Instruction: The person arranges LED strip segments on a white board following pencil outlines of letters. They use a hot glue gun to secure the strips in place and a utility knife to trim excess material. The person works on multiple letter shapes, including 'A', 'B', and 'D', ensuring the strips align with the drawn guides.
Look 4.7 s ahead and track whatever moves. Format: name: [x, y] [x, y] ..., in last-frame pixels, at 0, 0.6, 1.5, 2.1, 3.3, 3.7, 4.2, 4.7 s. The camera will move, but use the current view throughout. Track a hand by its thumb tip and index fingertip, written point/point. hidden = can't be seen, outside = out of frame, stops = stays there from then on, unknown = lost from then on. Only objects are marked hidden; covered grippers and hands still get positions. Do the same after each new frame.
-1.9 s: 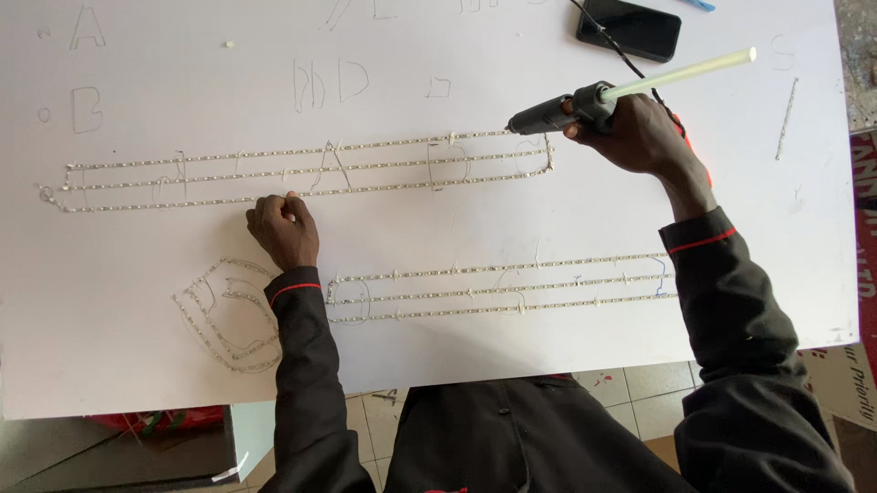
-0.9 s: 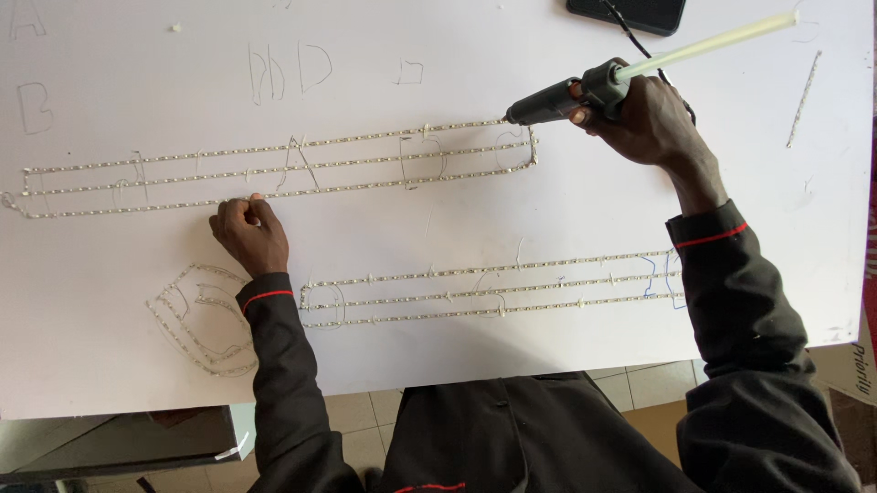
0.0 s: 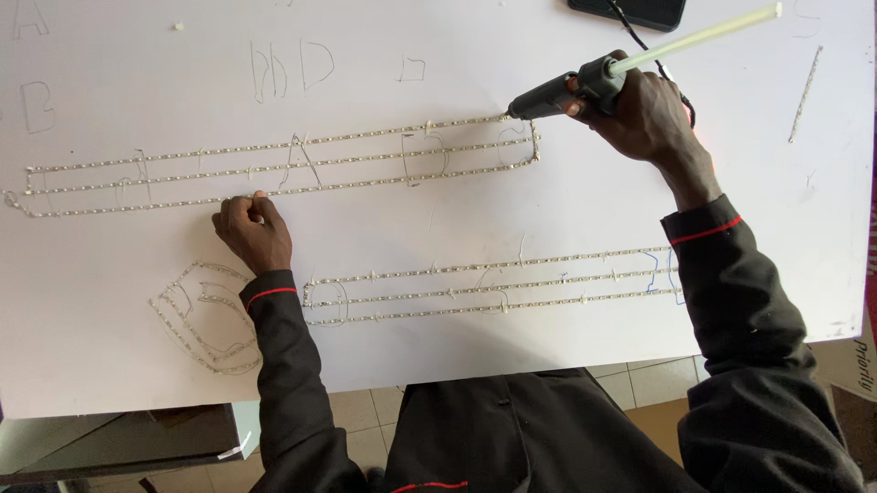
black hot glue gun: [578, 89] [579, 90] [586, 111] [593, 108] [571, 133] [563, 134] stops
right hand: [567, 104]/[579, 88] [567, 108]/[576, 94] [578, 136]/[600, 108] [582, 129]/[605, 105] [560, 157]/[569, 135] [551, 160]/[572, 141] [554, 158]/[565, 133] [551, 154]/[560, 136]

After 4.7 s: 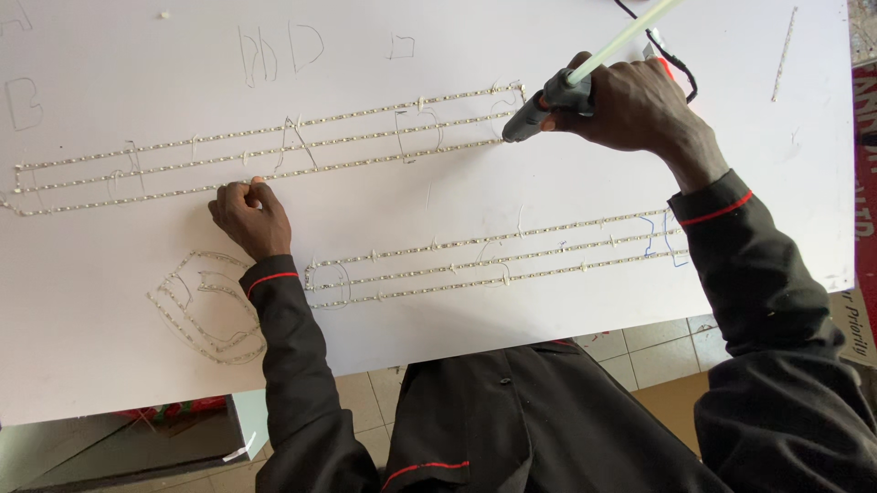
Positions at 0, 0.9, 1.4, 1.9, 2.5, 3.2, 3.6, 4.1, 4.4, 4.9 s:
black hot glue gun: [555, 99] [504, 125] [492, 123] [493, 131] [416, 132] [354, 133] [320, 136] [312, 140] [314, 145] [279, 154]
left hand: [253, 186]/[257, 203] [254, 184]/[258, 205] [255, 184]/[260, 204] [254, 184]/[257, 205] [263, 198]/[254, 209] [314, 203]/[297, 174] [312, 204]/[284, 179] [309, 208]/[281, 180] [309, 207]/[264, 179] [234, 208]/[192, 196]
right hand: [544, 119]/[552, 103] [498, 148]/[510, 121] [484, 145]/[505, 119] [488, 149]/[495, 131] [430, 156]/[418, 127] [360, 153]/[371, 125] [328, 157]/[340, 128] [317, 159]/[338, 131] [318, 165]/[344, 139] [310, 181]/[285, 158]

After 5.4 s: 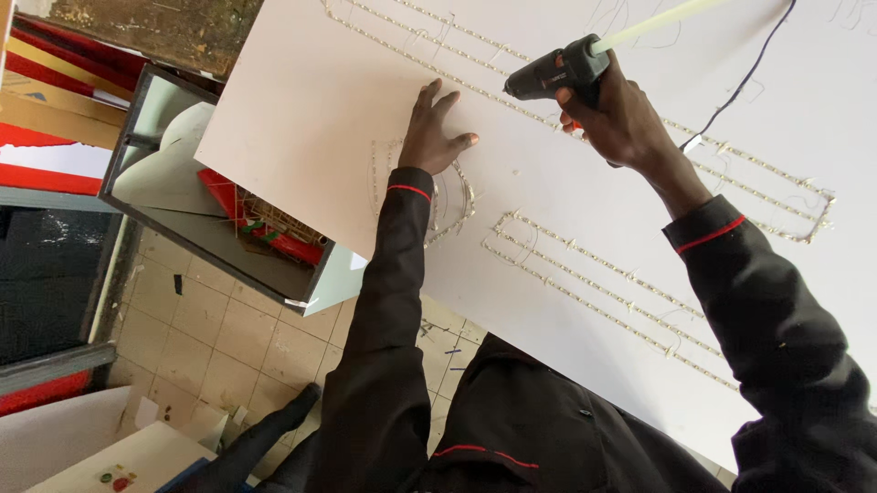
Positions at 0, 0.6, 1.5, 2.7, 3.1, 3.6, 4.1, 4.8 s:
black hot glue gun: [565, 70] [557, 72] [551, 71] [728, 99] [802, 146] [803, 158] [820, 162] [784, 166]
left hand: [473, 136]/[457, 95] [472, 136]/[458, 96] [479, 134]/[420, 79] [474, 134]/[416, 79] [474, 134]/[419, 85] stops
right hand: [563, 93]/[569, 74] [555, 92]/[565, 76] [545, 89]/[574, 79] [714, 138]/[731, 99] [758, 168]/[793, 158] [784, 178]/[804, 161] [797, 182]/[821, 166] [763, 183]/[788, 164]

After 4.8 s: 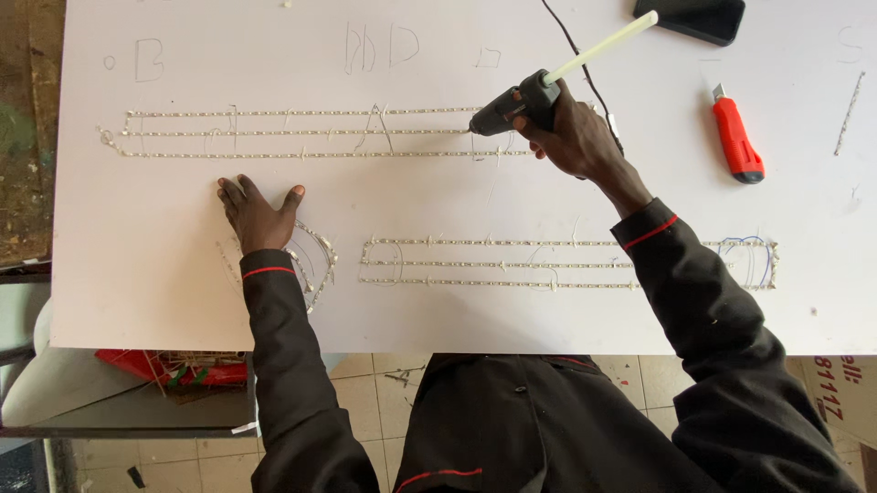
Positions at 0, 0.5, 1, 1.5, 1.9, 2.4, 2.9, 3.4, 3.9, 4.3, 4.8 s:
black hot glue gun: [525, 103] [520, 102] [584, 86] [597, 93] [484, 90] [248, 124] [206, 123] [197, 129] [199, 115] [236, 111] [242, 129]
left hand: [298, 187]/[236, 176] [299, 186]/[237, 175] [299, 185]/[236, 175] [300, 187]/[241, 177] [303, 190]/[251, 188] [278, 213]/[259, 200] [206, 184]/[207, 170] [197, 180]/[189, 165] stops
right hand: [517, 122]/[530, 100] [515, 122]/[534, 96] [580, 114]/[587, 81] [593, 122]/[594, 92] [479, 127]/[481, 97] [262, 160]/[242, 109] [196, 150]/[233, 136] [190, 155]/[225, 131] [196, 135]/[210, 116] [227, 129]/[249, 116] [236, 148]/[259, 132]

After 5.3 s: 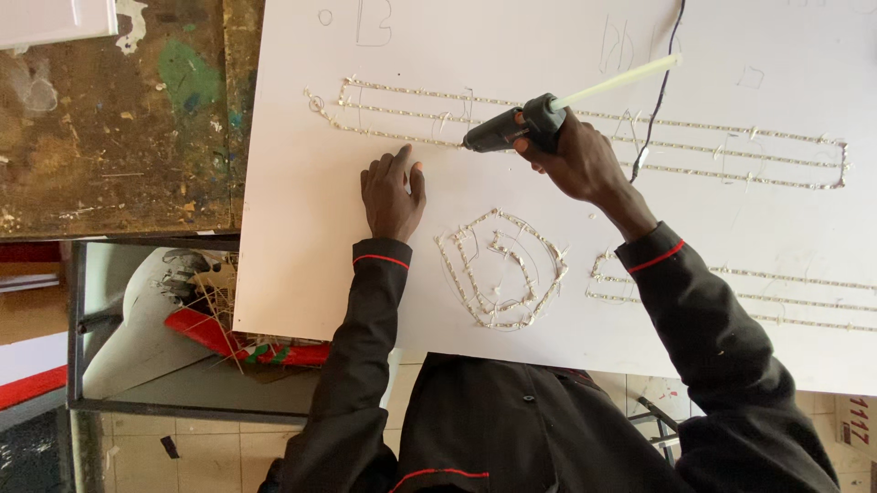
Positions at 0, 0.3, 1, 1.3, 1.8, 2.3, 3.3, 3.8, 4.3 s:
black hot glue gun: [525, 123] [533, 118] [726, 134] [870, 154] outside outside outside outside outside
left hand: [417, 165]/[411, 150] [417, 167]/[410, 151] [414, 167]/[412, 151] [412, 166]/[412, 151] [445, 167]/[445, 154] [726, 171]/[720, 154] [666, 98]/[649, 63] [683, 95]/[658, 63] [675, 93]/[652, 67]
right hand: [516, 142]/[541, 137] [515, 141]/[554, 134] [708, 148]/[697, 130] [826, 170]/[824, 144] outside outside outside [820, 104]/[814, 77] outside

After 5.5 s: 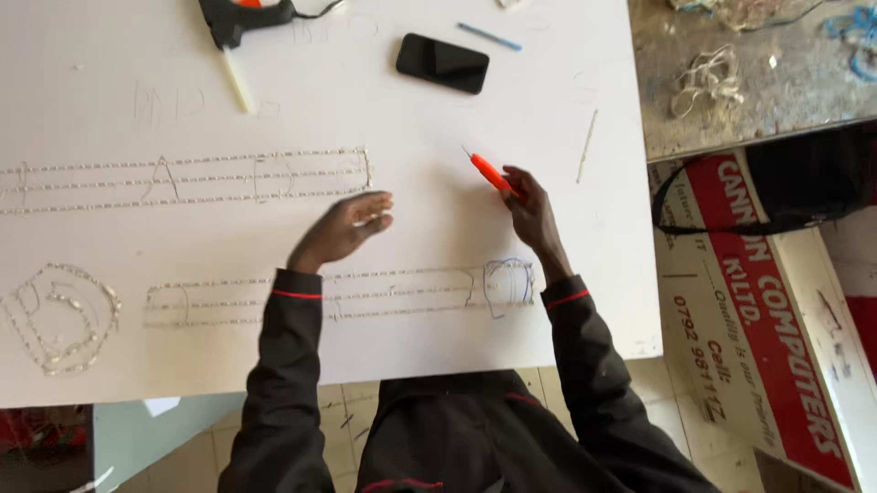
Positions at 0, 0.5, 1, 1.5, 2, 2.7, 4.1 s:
red utility knife: [493, 175] [545, 180] [553, 179] [527, 203] [578, 157] [591, 102] [599, 108]
left hand: [393, 222]/[393, 198] [464, 227]/[438, 193] [466, 220]/[443, 189] [477, 200]/[441, 175] [475, 190]/[439, 169] [469, 188]/[432, 168] [478, 190]/[439, 169]
right hand: [502, 190]/[504, 167] [554, 172]/[540, 187] [558, 173]/[552, 178] [522, 199]/[528, 219] [581, 153]/[566, 153] [588, 122]/[599, 90] [603, 159]/[634, 122]

